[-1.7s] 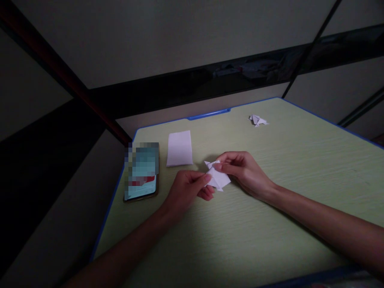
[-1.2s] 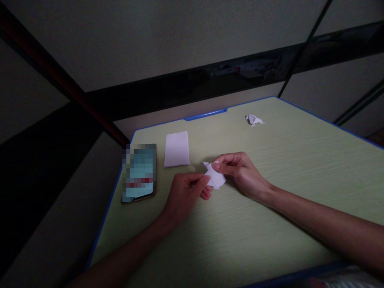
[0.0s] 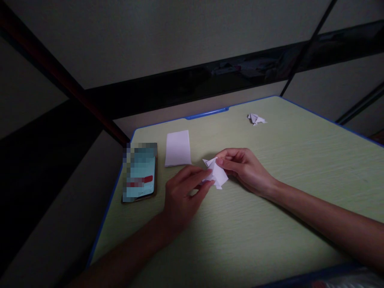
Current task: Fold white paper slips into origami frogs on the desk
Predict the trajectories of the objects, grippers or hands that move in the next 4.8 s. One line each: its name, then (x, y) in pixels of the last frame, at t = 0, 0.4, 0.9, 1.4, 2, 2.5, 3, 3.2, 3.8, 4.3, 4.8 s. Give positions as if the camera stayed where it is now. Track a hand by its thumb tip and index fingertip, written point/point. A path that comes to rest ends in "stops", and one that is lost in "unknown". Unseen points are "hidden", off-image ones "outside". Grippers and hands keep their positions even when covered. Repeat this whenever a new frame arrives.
partly folded white paper frog: (216, 173) (217, 172) (216, 173) (216, 174) (217, 177) (217, 178) stops
left hand: (212, 181)/(214, 172) (207, 178)/(211, 168) (206, 178)/(214, 176) (204, 180)/(214, 180) (208, 183)/(217, 183) (209, 184)/(217, 185) (212, 187)/(221, 189) (209, 186)/(218, 188) (210, 186)/(221, 189) (207, 184)/(219, 185) (207, 184)/(219, 186)
right hand: (215, 161)/(215, 164) (216, 159)/(215, 161) (216, 161)/(216, 164) (217, 162)/(216, 163) (217, 171)/(217, 172) (222, 174)/(219, 172) (225, 174)/(222, 175) (226, 170)/(222, 172) (221, 171)/(221, 175) (219, 170)/(220, 174) (223, 161)/(225, 173)

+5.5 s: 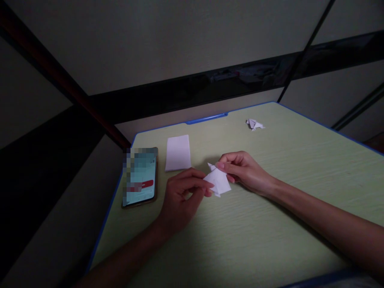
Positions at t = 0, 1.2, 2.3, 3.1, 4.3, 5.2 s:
partly folded white paper frog: (218, 180) (220, 184) (216, 192) (212, 171) (207, 175) (209, 180)
left hand: (205, 186)/(217, 190) (210, 182)/(211, 198) (211, 184)/(206, 197) (201, 172)/(200, 186) (207, 173)/(209, 174) (204, 170)/(210, 172)
right hand: (216, 164)/(222, 175) (213, 179)/(219, 185) (213, 181)/(223, 193) (207, 188)/(214, 173) (209, 182)/(212, 179) (213, 178)/(207, 170)

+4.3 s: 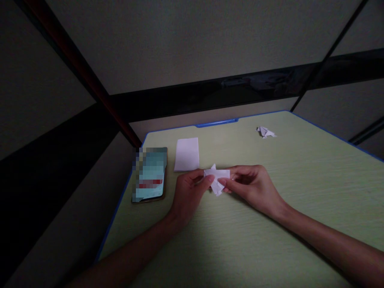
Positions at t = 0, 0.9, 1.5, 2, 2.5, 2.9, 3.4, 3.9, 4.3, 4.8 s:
partly folded white paper frog: (217, 178) (219, 184) (217, 183) (214, 183) (216, 185) (216, 185) (215, 185) stops
left hand: (216, 177)/(218, 178) (214, 174)/(220, 176) (211, 175)/(215, 179) (210, 174)/(218, 178) (210, 175)/(216, 183) (210, 175)/(214, 183) (213, 176)/(215, 185) (217, 178)/(217, 187) (215, 178)/(216, 189) (213, 176)/(211, 186)
right hand: (218, 186)/(221, 184) (223, 182)/(218, 174) (225, 184)/(222, 189) (223, 185)/(213, 180) (231, 190)/(216, 189) (234, 190)/(218, 190) (232, 191)/(216, 189) (231, 194)/(217, 191) (232, 196)/(218, 192) (222, 184)/(218, 186)

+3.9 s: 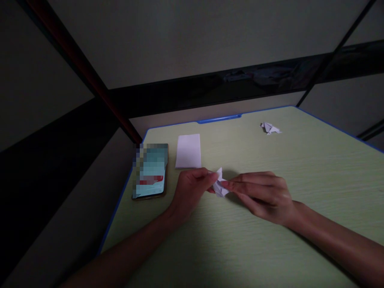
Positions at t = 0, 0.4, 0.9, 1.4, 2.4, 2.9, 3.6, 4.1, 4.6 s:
partly folded white paper frog: (219, 183) (219, 183) (217, 185) (219, 187) (219, 174) (222, 178) (223, 179) (219, 180) (223, 187)
left hand: (220, 174)/(219, 185) (218, 175)/(219, 187) (216, 172)/(214, 183) (218, 176)/(214, 189) (221, 180)/(220, 189) (224, 185)/(223, 192) (224, 186)/(223, 190) (226, 192)/(222, 193) (227, 197)/(224, 201)
right hand: (235, 191)/(220, 188) (236, 193)/(221, 189) (226, 181)/(221, 183) (223, 189)/(223, 192) (225, 175)/(226, 179) (230, 186)/(226, 183) (227, 186)/(226, 186) (225, 188)/(226, 185) (221, 183)/(230, 188)

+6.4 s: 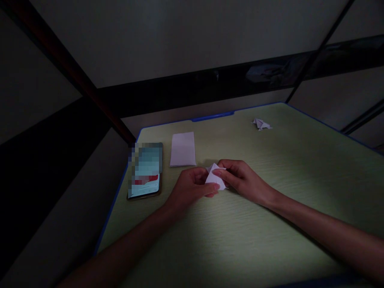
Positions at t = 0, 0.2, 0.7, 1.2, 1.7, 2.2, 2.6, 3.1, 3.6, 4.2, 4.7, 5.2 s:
partly folded white paper frog: (215, 178) (213, 177) (211, 175) (208, 171) (206, 168) (206, 170) (206, 172) (205, 169) (211, 177) (215, 184) (207, 171) (207, 170)
left hand: (222, 187)/(218, 180) (220, 187)/(213, 175) (218, 184)/(208, 167) (215, 179)/(204, 161) (213, 177)/(203, 159) (211, 177)/(202, 159) (213, 178)/(204, 161) (212, 176)/(202, 160) (217, 186)/(209, 164) (221, 191)/(214, 167) (214, 176)/(205, 169) (209, 170)/(206, 171)
right hand: (213, 171)/(219, 182) (213, 173)/(218, 181) (212, 174)/(218, 185) (213, 174)/(216, 178) (212, 179)/(215, 179) (213, 176)/(216, 178) (214, 175)/(216, 181) (214, 173)/(219, 179) (212, 171)/(216, 174) (212, 177)/(223, 186) (210, 175)/(213, 171) (211, 171)/(215, 174)

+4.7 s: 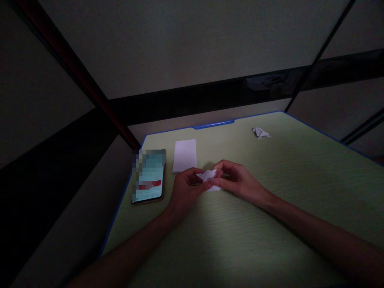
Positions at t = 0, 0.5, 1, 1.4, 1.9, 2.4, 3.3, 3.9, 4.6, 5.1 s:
left hand: (215, 183)/(207, 176) (211, 177)/(208, 178) (210, 178)/(204, 175) (211, 179)/(204, 179) (214, 180)/(208, 183) (214, 180)/(211, 181) (207, 176)/(203, 171) (210, 179)/(206, 173) (212, 181)/(209, 178) (202, 170)/(199, 164)
right hand: (211, 182)/(214, 178) (212, 178)/(216, 181) (213, 180)/(219, 184) (210, 189)/(215, 181) (214, 181)/(221, 180) (214, 181)/(217, 182) (215, 177)/(215, 170) (216, 179)/(219, 171) (215, 182)/(216, 172) (217, 171)/(218, 167)

